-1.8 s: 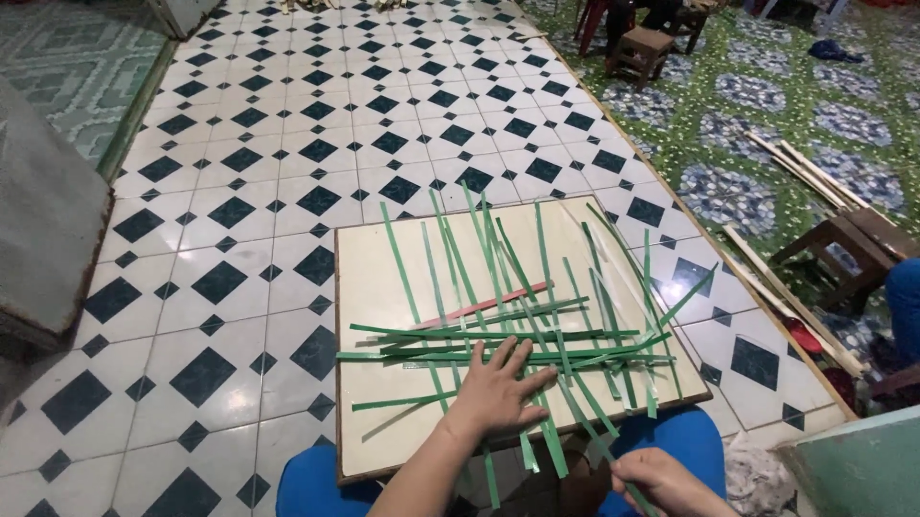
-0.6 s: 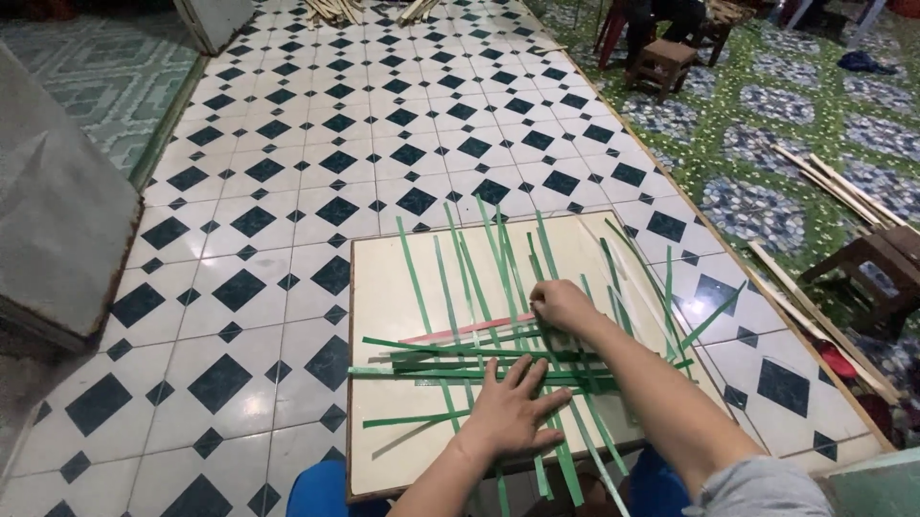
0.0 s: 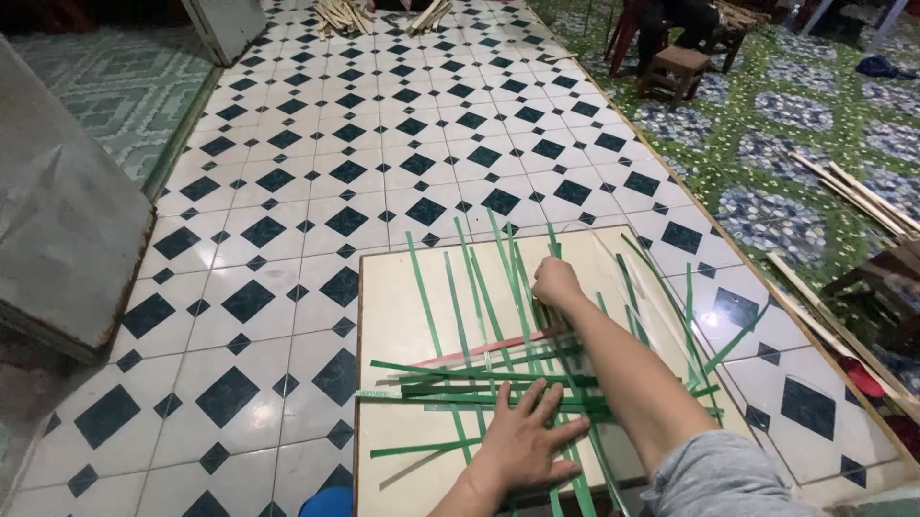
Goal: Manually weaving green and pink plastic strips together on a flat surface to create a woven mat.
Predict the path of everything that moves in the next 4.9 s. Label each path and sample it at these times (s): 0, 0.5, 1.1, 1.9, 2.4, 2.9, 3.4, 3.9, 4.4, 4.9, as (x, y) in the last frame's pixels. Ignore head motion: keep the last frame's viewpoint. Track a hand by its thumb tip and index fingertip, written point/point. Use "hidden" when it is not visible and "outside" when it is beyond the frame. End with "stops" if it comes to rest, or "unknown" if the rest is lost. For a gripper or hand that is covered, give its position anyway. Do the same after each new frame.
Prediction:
green plastic strip: (578, 368) (583, 344) (601, 369) (603, 384) stops
right hand: (542, 287)/(539, 282) (549, 261)/(549, 257) (563, 319)/(574, 322) (560, 319)/(567, 336) (605, 384)/(604, 385) (606, 386)/(605, 381) (508, 375)/(503, 376) (508, 382)/(515, 385) (541, 358)/(532, 363) (529, 373)/(532, 374)

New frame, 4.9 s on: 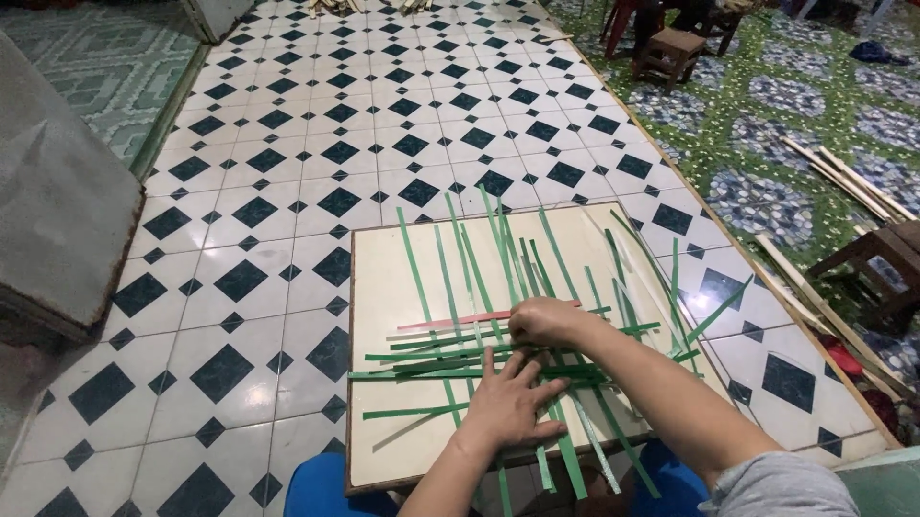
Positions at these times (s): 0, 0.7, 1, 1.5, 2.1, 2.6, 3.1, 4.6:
left hand: (569, 426)/(568, 382) (572, 427)/(571, 379) (570, 425)/(567, 378) (571, 426)/(565, 382) (563, 429)/(560, 381) (559, 427)/(552, 387) (559, 425)/(546, 386) (557, 426)/(553, 382)
right hand: (516, 341)/(519, 342) (533, 349)/(535, 348) (533, 337)/(528, 338) (550, 354)/(547, 351) (568, 373)/(566, 367) (565, 358)/(562, 358) (558, 382)/(554, 372) (595, 363)/(592, 360)

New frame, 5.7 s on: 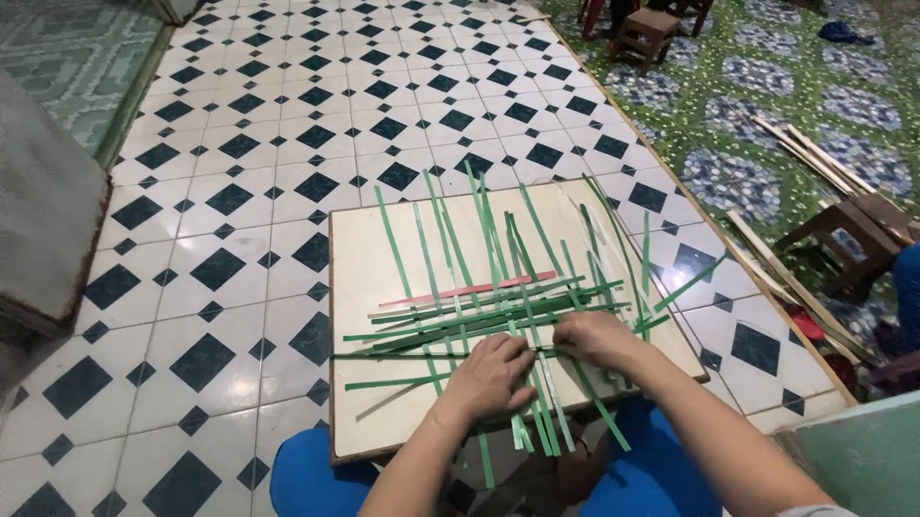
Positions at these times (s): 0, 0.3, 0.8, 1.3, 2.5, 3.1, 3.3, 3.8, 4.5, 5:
long green plastic strip: (503, 350) (503, 350) (500, 340) (505, 349) (757, 261) (730, 300) (727, 296) (715, 298) (700, 315) (689, 327)
left hand: (535, 391)/(530, 359) (533, 392)/(529, 360) (547, 396)/(558, 378) (549, 414)/(552, 383) (547, 414)/(557, 381) (547, 412)/(558, 380) (547, 410)/(558, 381) (549, 410)/(559, 379) (551, 411)/(564, 378) (548, 411)/(555, 378)
right hand: (565, 350)/(561, 345) (563, 336)/(566, 329) (560, 336)/(553, 331) (523, 333)/(519, 331) (676, 272)/(681, 284) (696, 301)/(699, 313) (698, 298)/(705, 310) (662, 310)/(657, 314) (617, 330)/(610, 331) (544, 339)/(543, 346)

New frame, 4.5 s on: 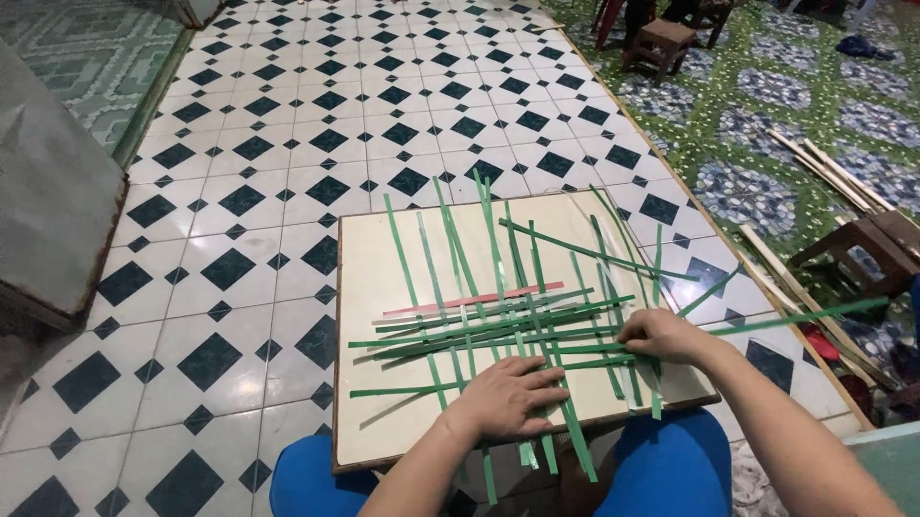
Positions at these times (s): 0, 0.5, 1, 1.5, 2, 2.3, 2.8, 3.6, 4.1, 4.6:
long green plastic strip: (712, 333) (700, 346) (684, 351) (660, 333) (659, 325) (654, 316) (653, 315) (660, 327) (706, 312) (688, 322)
right hand: (626, 346)/(618, 346) (550, 352)/(549, 359) (555, 361)/(556, 356) (531, 354)/(530, 353) (534, 345)/(530, 344) (536, 334)/(535, 338) (648, 324)/(634, 322) (783, 304)/(803, 313) (744, 291)/(737, 288) (713, 310)/(707, 302)

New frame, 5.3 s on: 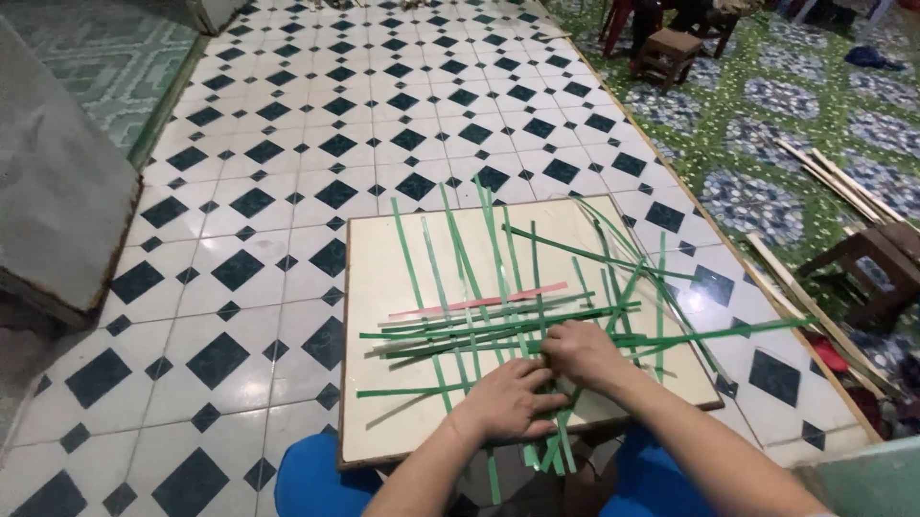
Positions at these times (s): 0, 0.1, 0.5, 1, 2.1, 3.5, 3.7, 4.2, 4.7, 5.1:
long green plastic strip: (664, 340) (674, 341) (661, 338) (657, 344) (648, 349) stops
left hand: (556, 427)/(568, 402) (557, 426)/(566, 402) (558, 430)/(569, 402) (559, 430)/(572, 402) (557, 427)/(569, 392) (517, 423)/(512, 397) (518, 429)/(508, 425) (515, 446)/(527, 431) (516, 445)/(531, 431) (525, 435)/(521, 440)
right hand: (551, 358)/(554, 357) (553, 359)/(556, 355) (543, 365)/(532, 355) (571, 351)/(571, 355) (513, 356)/(509, 356) (520, 360)/(508, 354) (515, 361)/(506, 354) (578, 504)/(546, 475) (571, 496)/(561, 485) (559, 381)/(548, 381)

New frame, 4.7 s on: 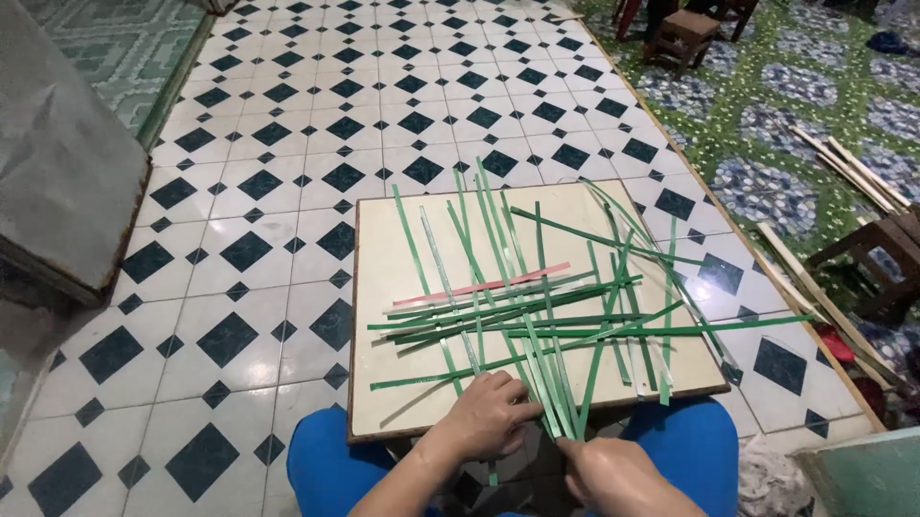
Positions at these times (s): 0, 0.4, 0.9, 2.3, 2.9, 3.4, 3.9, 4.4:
long green plastic strip: (657, 330) (657, 330) (659, 333) (637, 332) stops
left hand: (522, 424)/(538, 410) (532, 414)/(528, 420) (531, 406)/(525, 424) (512, 418)/(514, 431) (522, 431)/(506, 395) (517, 425)/(497, 380) (510, 430)/(494, 379) (505, 432)/(495, 382)
right hand: (575, 474)/(566, 464) (566, 362)/(555, 363) (523, 340)/(522, 339) (511, 344)/(509, 349) (487, 356)/(497, 352) (491, 353)/(496, 346) (490, 349)/(495, 348) (486, 357)/(496, 347)

